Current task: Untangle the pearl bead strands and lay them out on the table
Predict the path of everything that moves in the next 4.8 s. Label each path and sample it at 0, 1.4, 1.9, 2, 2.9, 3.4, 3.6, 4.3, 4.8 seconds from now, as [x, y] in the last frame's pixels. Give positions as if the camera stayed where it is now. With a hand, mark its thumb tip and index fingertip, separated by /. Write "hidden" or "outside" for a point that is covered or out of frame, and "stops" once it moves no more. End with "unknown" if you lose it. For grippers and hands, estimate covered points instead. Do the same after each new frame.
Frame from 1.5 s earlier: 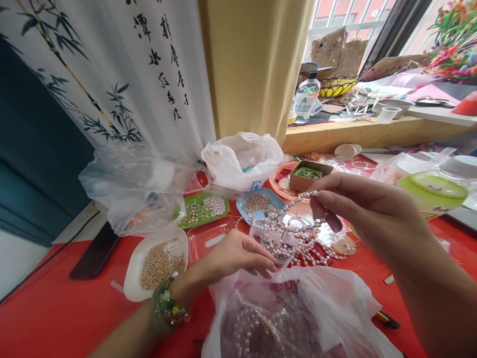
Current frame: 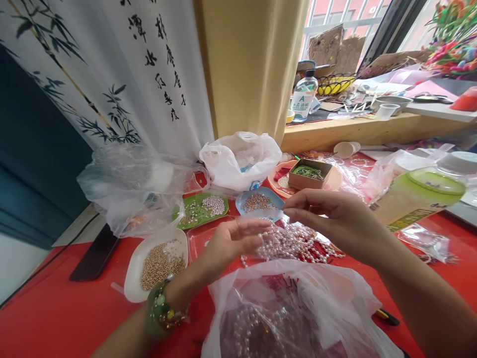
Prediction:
small clear plastic pouch: [267, 244] [263, 240] [263, 242] [262, 243] [261, 236] [267, 240] [268, 240] [270, 241] [274, 244]
left hand: [267, 240]/[272, 226] [256, 226]/[264, 217] [261, 233]/[272, 225] [261, 232]/[271, 224] [247, 214]/[256, 214] [250, 223]/[255, 220] [250, 223]/[253, 223] [250, 223]/[252, 217] [248, 228]/[251, 229]
right hand: [284, 212]/[285, 220] [289, 178]/[287, 183] [245, 145]/[244, 148] [247, 154]/[248, 157] [277, 195]/[274, 208] [284, 219]/[279, 226] [285, 219]/[277, 219] [289, 217]/[283, 215] [298, 219]/[295, 225]

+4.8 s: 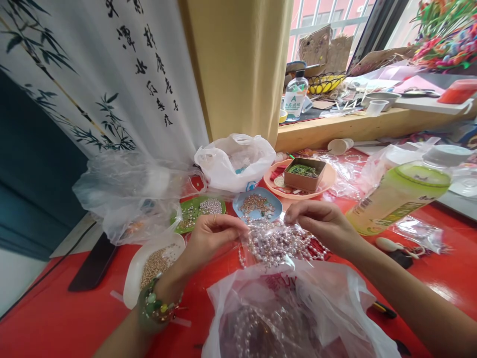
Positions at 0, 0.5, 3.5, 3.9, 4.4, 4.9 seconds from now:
white plastic bag with red print: [289, 311] [289, 311] [293, 338] [260, 331] stops
small clear plastic pouch: [268, 244] [276, 250] hidden hidden hidden hidden
pearl bead bracelet: hidden hidden [292, 218] [264, 209] [285, 204] [300, 194]
left hand: [242, 229]/[246, 229] [243, 238]/[246, 246] [291, 353]/[294, 339] [280, 263]/[272, 228] [254, 226]/[259, 224] [253, 226]/[256, 228]
right hand: [291, 217]/[288, 223] [297, 218]/[296, 227] [298, 201]/[301, 211] [278, 213]/[278, 221] [283, 204]/[274, 210] [307, 190]/[292, 198]

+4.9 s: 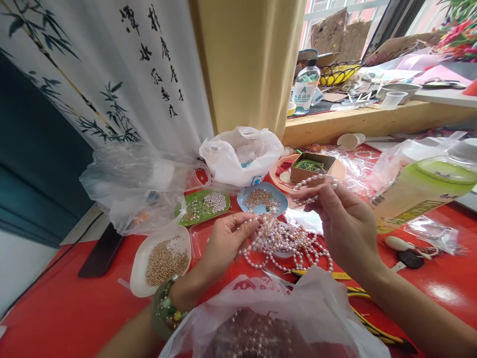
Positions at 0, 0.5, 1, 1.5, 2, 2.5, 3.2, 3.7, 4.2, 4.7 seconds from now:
pearl bead bracelet: [312, 189] [287, 198] [301, 176] [283, 213] [305, 196] [298, 200] [298, 220] [298, 233] [287, 240] [276, 248]
pearl bead bracelet: hidden [251, 315] [251, 315] [251, 315] [251, 315] [251, 315] [251, 315] [265, 299] [259, 306] [268, 253]
left hand: [261, 221]/[263, 223] [261, 221]/[262, 228] [260, 221]/[262, 232] [259, 222]/[259, 233] [248, 211]/[253, 217] [257, 228]/[255, 221] [267, 277]/[266, 280] [257, 319]/[250, 326] [250, 320]/[245, 323] [264, 242]/[264, 238]
right hand: [320, 184]/[302, 193] [291, 199]/[287, 211] [300, 189]/[288, 199] [286, 203]/[277, 211] [302, 189]/[293, 195] [285, 206]/[280, 199] [288, 229]/[296, 239] [281, 231]/[276, 230] [269, 283]/[262, 280] [266, 226]/[255, 226]

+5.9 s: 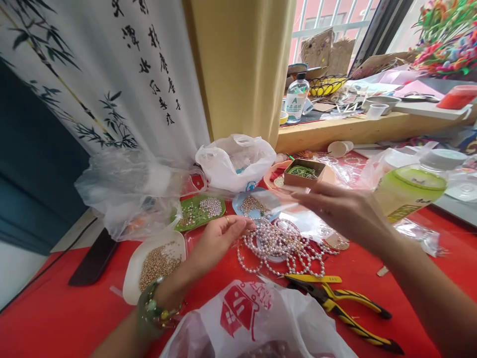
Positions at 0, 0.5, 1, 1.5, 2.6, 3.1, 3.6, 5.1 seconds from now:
pearl bead bracelet: hidden hidden [288, 229] [293, 235] [286, 227] [274, 249] [274, 243] [265, 249]
small clear plastic pouch: [270, 215] [252, 235] [259, 236] [259, 243] [264, 239] [263, 249] stops
left hand: [247, 220]/[255, 226] [247, 225]/[250, 227] [245, 245]/[258, 229] [256, 256]/[263, 245] [273, 254]/[272, 250] [281, 268]/[282, 262] [281, 271]/[282, 249] [274, 259]/[273, 223]

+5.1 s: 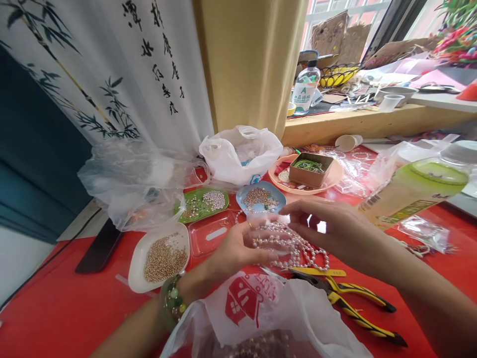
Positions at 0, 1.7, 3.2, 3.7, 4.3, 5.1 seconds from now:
pearl bead bracelet: [272, 242] [260, 239] [258, 238] [257, 237] [260, 236] [253, 224]
pearl bead bracelet: [272, 246] [258, 244] [257, 243] [256, 242] [259, 241] [252, 230]
small clear plastic pouch: [271, 239] [261, 236] [260, 235] [259, 234] [262, 233] [253, 219]
left hand: [282, 252]/[280, 216] [256, 219]/[270, 220] [252, 214]/[265, 215] [252, 215]/[264, 216] [254, 214]/[265, 215] [235, 197]/[246, 193]

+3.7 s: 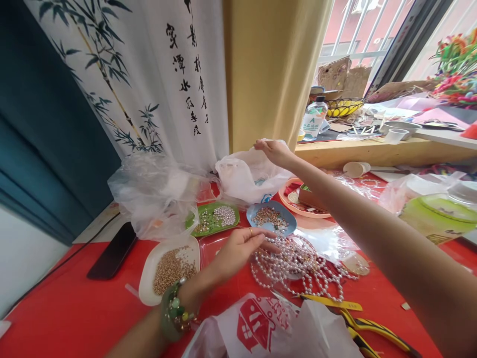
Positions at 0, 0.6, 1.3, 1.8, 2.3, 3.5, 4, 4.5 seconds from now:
white plastic bag with red print: [274, 329] [274, 329] [274, 329] [274, 329] [274, 329] outside outside [289, 357]
pearl bead bracelet: [271, 258] [274, 258] [268, 245] [277, 252] [287, 255] outside outside outside
pearl bead bracelet: [270, 263] [273, 263] [267, 250] [275, 257] [285, 259] outside outside outside
small clear plastic pouch: [273, 255] [276, 255] [269, 240] [277, 250] [289, 254] outside outside outside
left hand: [266, 235]/[277, 237] [269, 235]/[279, 237] [252, 217]/[261, 213] [260, 232]/[263, 230] [261, 239]/[265, 238] [246, 305]/[243, 315] [242, 309]/[245, 321] [264, 337]/[274, 306]
right hand: [257, 144]/[254, 143] [268, 123]/[249, 137] [282, 202]/[274, 211] [290, 234]/[282, 231] [298, 229]/[296, 231] [333, 349]/outside unknown

